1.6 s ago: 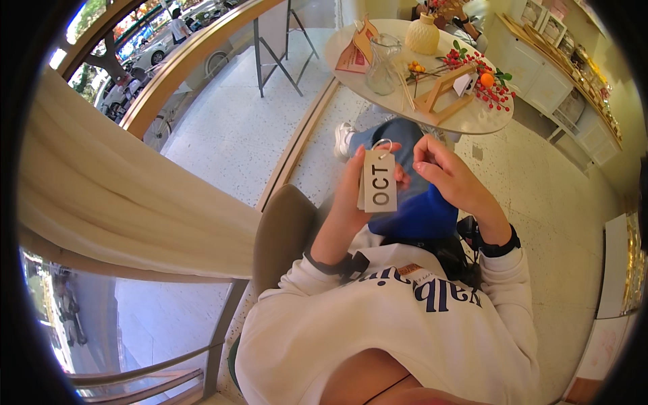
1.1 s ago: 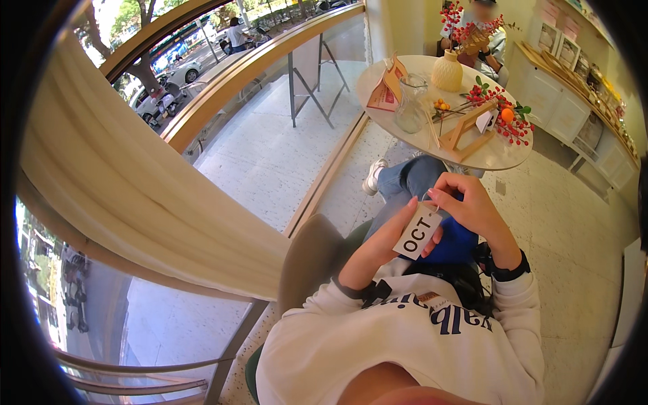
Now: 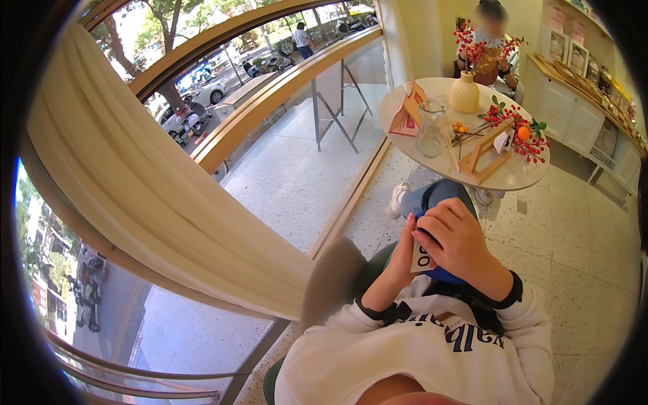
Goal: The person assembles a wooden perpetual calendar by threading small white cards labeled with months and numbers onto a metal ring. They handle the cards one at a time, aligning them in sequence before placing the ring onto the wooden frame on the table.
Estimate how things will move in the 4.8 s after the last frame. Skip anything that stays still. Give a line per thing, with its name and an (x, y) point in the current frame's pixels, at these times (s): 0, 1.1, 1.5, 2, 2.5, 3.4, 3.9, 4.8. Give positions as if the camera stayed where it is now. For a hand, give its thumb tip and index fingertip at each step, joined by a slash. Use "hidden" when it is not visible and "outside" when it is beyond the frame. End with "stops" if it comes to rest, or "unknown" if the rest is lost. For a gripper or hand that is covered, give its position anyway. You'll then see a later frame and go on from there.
white month cards on a metal ring: (422, 253) (407, 230) (418, 239) (411, 237) (407, 236) (417, 237) (410, 232) (419, 243)
blue cloth: (446, 271) (421, 278) (427, 268) (429, 273) (430, 273) (437, 264) (428, 280) (438, 274)
left hand: (404, 215)/(434, 221) (387, 214)/(417, 208) (395, 215)/(431, 210) (388, 210)/(425, 211) (380, 211)/(420, 207) (395, 211)/(426, 208) (389, 221)/(424, 208) (391, 217)/(417, 209)
right hand: (425, 233)/(424, 225) (425, 263)/(417, 256) (430, 253)/(425, 245) (431, 259)/(424, 251) (431, 259)/(422, 252) (447, 255)/(441, 250) (427, 250)/(421, 244) (427, 244)/(425, 236)

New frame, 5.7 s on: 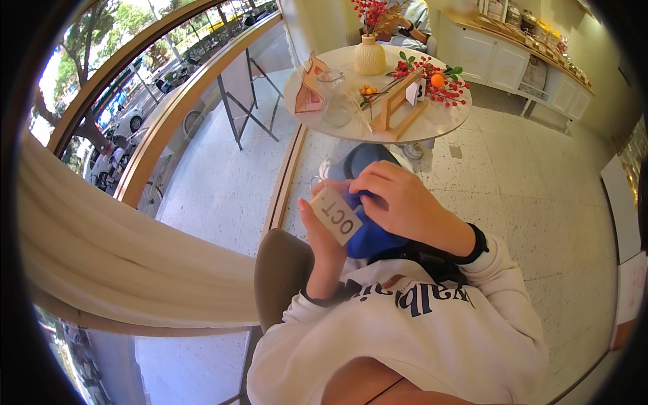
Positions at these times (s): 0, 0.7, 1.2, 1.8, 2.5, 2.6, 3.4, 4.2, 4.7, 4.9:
white month cards on a metal ring: (336, 215) (346, 217) (324, 210) (346, 214) (362, 221) (368, 226) (363, 225) (339, 201) (337, 203) (327, 208)
blue cloth: (372, 235) (363, 239) (373, 248) (377, 245) (405, 200) (412, 198) (374, 220) (349, 225) (363, 231) (359, 247)
left hand: (296, 197)/(332, 183) (309, 199)/(341, 182) (283, 199)/(323, 179) (309, 188)/(352, 183) (338, 184)/(381, 192) (345, 186)/(388, 199) (326, 182)/(362, 182) (311, 198)/(340, 180) (317, 204)/(337, 182) (303, 206)/(329, 187)
right hand: (366, 202)/(357, 194) (354, 215)/(346, 209) (384, 221)/(369, 217) (366, 242)/(366, 208) (390, 143)/(394, 139) (390, 131)/(394, 131) (352, 187)/(350, 179) (351, 212)/(334, 202) (350, 208)/(343, 202) (349, 228)/(344, 223)

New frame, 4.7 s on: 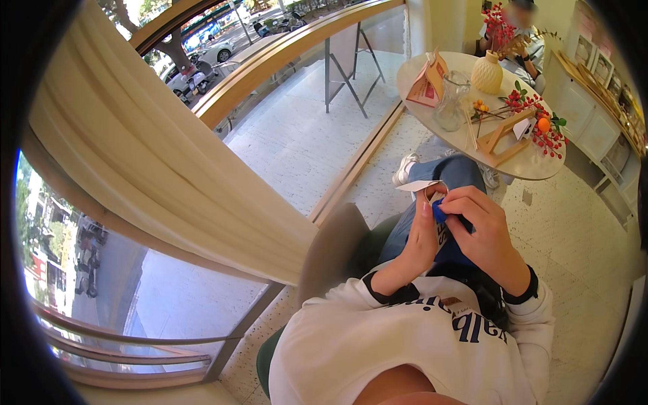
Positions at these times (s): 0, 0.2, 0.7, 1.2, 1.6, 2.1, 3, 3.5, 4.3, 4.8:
white month cards on a metal ring: (435, 208) (424, 209) (433, 222) (418, 208) (427, 223) (405, 205) (439, 207) (420, 207) (427, 213) (434, 224)
blue cloth: (452, 245) (439, 258) (457, 243) (441, 255) (444, 253) (429, 260) (440, 261) (426, 269) (430, 276) (440, 268)
left hand: (418, 200)/(441, 187) (404, 197)/(432, 188) (404, 192)/(438, 185) (385, 172)/(423, 174) (406, 189)/(433, 181) (384, 187)/(417, 179) (413, 167)/(452, 179) (397, 174)/(433, 182) (400, 181)/(432, 190) (413, 193)/(447, 195)
right hand: (448, 217)/(447, 210) (436, 236)/(437, 230) (453, 212)/(455, 203) (453, 264)/(447, 256) (436, 214)/(436, 206) (423, 227)/(420, 221) (452, 257)/(448, 242) (435, 243)/(432, 235) (428, 253)/(429, 244) (457, 222)/(460, 212)

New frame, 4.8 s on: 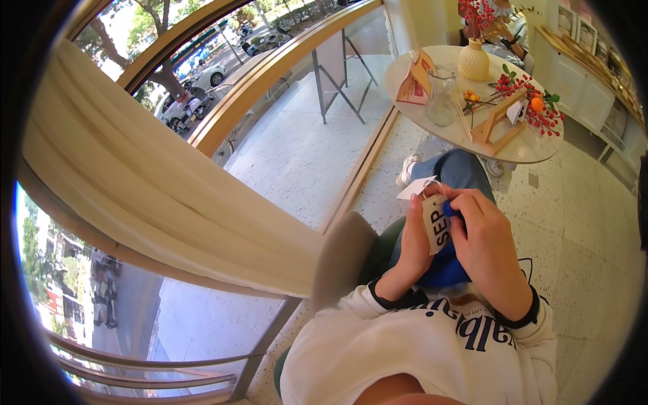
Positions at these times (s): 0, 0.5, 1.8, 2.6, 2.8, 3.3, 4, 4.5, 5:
white month cards on a metal ring: (436, 223) (430, 218) (422, 215) (430, 215) (438, 224) (450, 250) (447, 226) (428, 207) (420, 210)
blue cloth: (446, 266) (443, 275) (445, 261) (455, 252) (481, 251) (504, 235) (478, 256) (451, 266) (446, 275)
left hand: (411, 194)/(446, 192) (406, 193)/(443, 190) (389, 181)/(424, 185) (396, 176)/(436, 183) (412, 181)/(456, 190) (450, 204)/(485, 239) (430, 179)/(468, 197) (412, 183)/(444, 177) (388, 183)/(424, 180)
right hand: (458, 217)/(459, 207) (445, 235)/(443, 223) (441, 248)/(455, 222) (467, 225)/(468, 217) (480, 202)/(487, 196) (484, 160)/(489, 159) (472, 199)/(477, 194) (437, 217)/(433, 208) (440, 257)/(435, 249)

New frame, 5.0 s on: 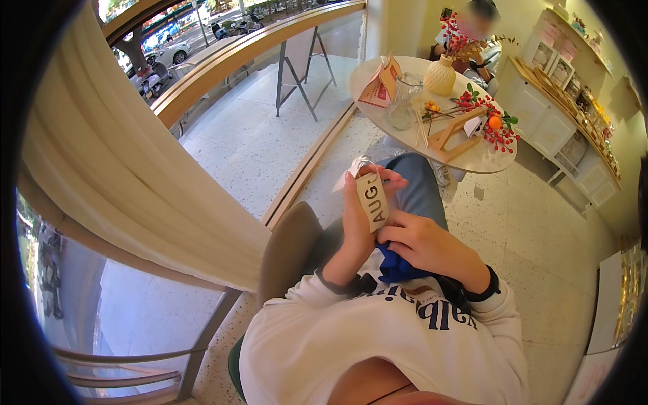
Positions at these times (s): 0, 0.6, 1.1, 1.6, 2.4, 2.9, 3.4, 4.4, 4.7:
white month cards on a metal ring: (373, 200) (376, 198) (390, 210) (398, 188) (404, 218) (408, 209) (413, 214) stops
blue cloth: (397, 264) (404, 260) (431, 241) (430, 234) (438, 248) stops
left hand: (343, 172)/(379, 173) (352, 171)/(391, 165) (375, 169)/(410, 177) (370, 172)/(400, 159) (388, 197)/(422, 211) (416, 226)/(418, 193) (420, 232)/(421, 195) (415, 230)/(426, 199) (416, 237)/(428, 193)
right hand: (391, 247)/(386, 239) (397, 237)/(392, 226) (406, 200)/(401, 160) (419, 205)/(419, 173) (424, 217)/(424, 183) (432, 214)/(429, 185) (442, 214)/(432, 191) (439, 203)/(433, 187) (441, 203)/(434, 186)

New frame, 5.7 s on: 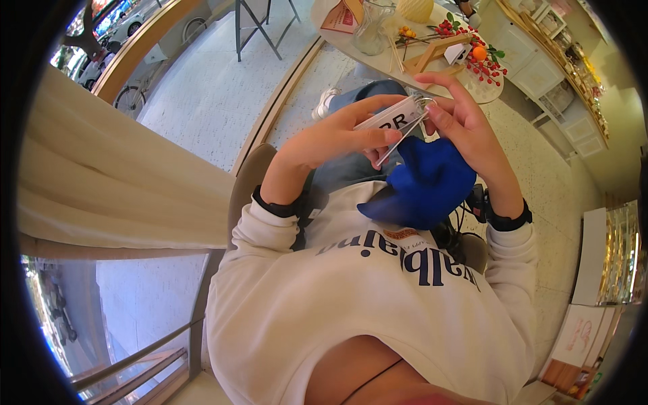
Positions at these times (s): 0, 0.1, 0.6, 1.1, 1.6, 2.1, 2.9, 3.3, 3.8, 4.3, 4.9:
white month cards on a metal ring: (395, 124) (394, 121) (397, 117) (388, 116) (393, 117) (393, 119) (399, 146) (396, 144) (408, 140) (402, 121) (401, 126)
left hand: (400, 131)/(406, 106) (402, 123)/(406, 106) (397, 106)/(405, 107) (395, 110)/(402, 95) (399, 117)/(406, 105) (393, 116)/(406, 100) (401, 167)/(418, 107) (380, 148)/(405, 112) (394, 152)/(395, 132) (400, 144)/(403, 141) (406, 144)/(410, 143)
right hand: (427, 107)/(419, 84) (427, 107)/(433, 84) (407, 150)/(431, 129) (422, 145)/(424, 133) (419, 147)/(438, 132) (437, 138)/(442, 132) (438, 125)/(442, 138) (433, 135)/(442, 142) (432, 124)/(444, 141) (430, 126)/(436, 138) (435, 127)/(437, 136)

